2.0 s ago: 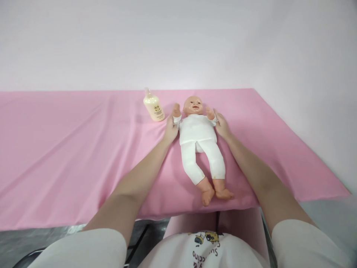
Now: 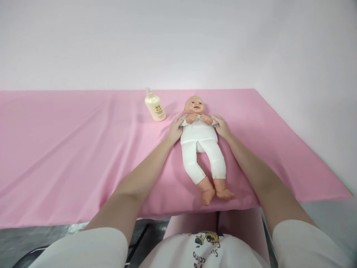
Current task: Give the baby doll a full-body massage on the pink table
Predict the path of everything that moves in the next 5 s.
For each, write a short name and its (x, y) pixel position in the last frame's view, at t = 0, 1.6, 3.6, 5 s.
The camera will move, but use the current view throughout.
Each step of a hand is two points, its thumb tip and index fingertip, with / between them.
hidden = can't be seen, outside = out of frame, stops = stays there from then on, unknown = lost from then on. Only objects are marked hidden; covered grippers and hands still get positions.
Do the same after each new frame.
left hand: (184, 125)/(188, 116) (175, 120)/(167, 113) (173, 120)/(171, 116) (164, 115)/(167, 116)
right hand: (213, 122)/(207, 115) (217, 117)/(223, 105) unknown

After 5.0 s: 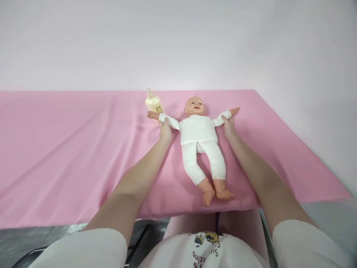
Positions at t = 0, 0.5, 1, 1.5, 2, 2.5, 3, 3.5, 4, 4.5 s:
left hand: (164, 116)/(167, 116) (174, 118)/(172, 112) (182, 125)/(187, 116) (180, 120)/(177, 115) (166, 118)/(165, 115) (173, 119)/(166, 108) (181, 125)/(187, 116) (174, 117)/(167, 109) (169, 118)/(164, 106) (179, 124)/(182, 113)

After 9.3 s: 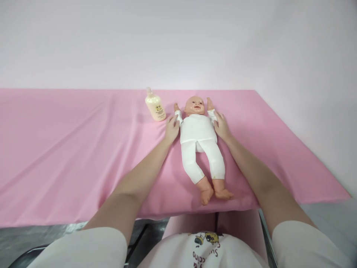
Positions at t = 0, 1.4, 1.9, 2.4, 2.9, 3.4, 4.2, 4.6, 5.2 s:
left hand: (178, 121)/(178, 116) (182, 126)/(181, 118) (179, 123)/(179, 115) (182, 124)/(178, 115) (184, 125)/(179, 124) (179, 124)/(176, 118) (182, 124)/(176, 116) unknown
right hand: (214, 120)/(211, 112) (214, 121)/(214, 120) (213, 120)/(212, 112) (214, 120)/(214, 113) unknown

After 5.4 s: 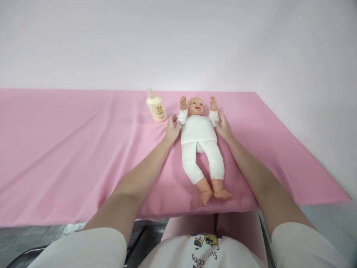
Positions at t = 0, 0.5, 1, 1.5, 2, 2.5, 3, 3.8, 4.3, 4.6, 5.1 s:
left hand: (179, 123)/(176, 115) (179, 123)/(178, 116) (181, 125)/(180, 117) (180, 127)/(180, 124) (180, 122)/(177, 113) (182, 124)/(178, 115) (183, 124)/(176, 111) (182, 127)/(182, 118) (181, 123)/(179, 115) (181, 123)/(179, 116) (180, 125)/(180, 119)
right hand: (214, 120)/(216, 112) (214, 121)/(215, 113) (213, 120)/(217, 110) (216, 124)/(216, 124) (214, 120)/(217, 111) (211, 121)/(216, 111) (212, 121)/(219, 109) (213, 121)/(213, 115) (212, 121)/(214, 111) (212, 122)/(215, 112) (216, 123)/(216, 120)

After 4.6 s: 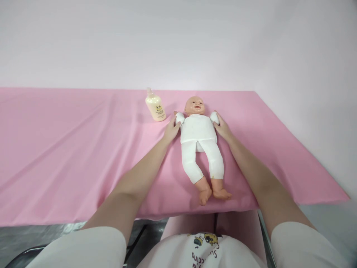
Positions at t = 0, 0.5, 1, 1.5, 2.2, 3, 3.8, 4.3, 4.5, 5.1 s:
left hand: (180, 122)/(179, 116) (179, 124)/(180, 118) (181, 125)/(182, 121) (178, 123)/(177, 115) (181, 124)/(174, 112) (179, 125)/(180, 119) (181, 122)/(177, 115) (184, 124)/(178, 115) (184, 126)/(180, 124) (183, 123)/(179, 113)
right hand: (212, 121)/(214, 111) (215, 123)/(215, 120) (214, 124)/(214, 122) (212, 120)/(212, 113) (213, 122)/(215, 112) (213, 122)/(213, 117) (213, 121)/(214, 115) (216, 122)/(217, 115) (217, 123)/(221, 124) (213, 121)/(214, 115)

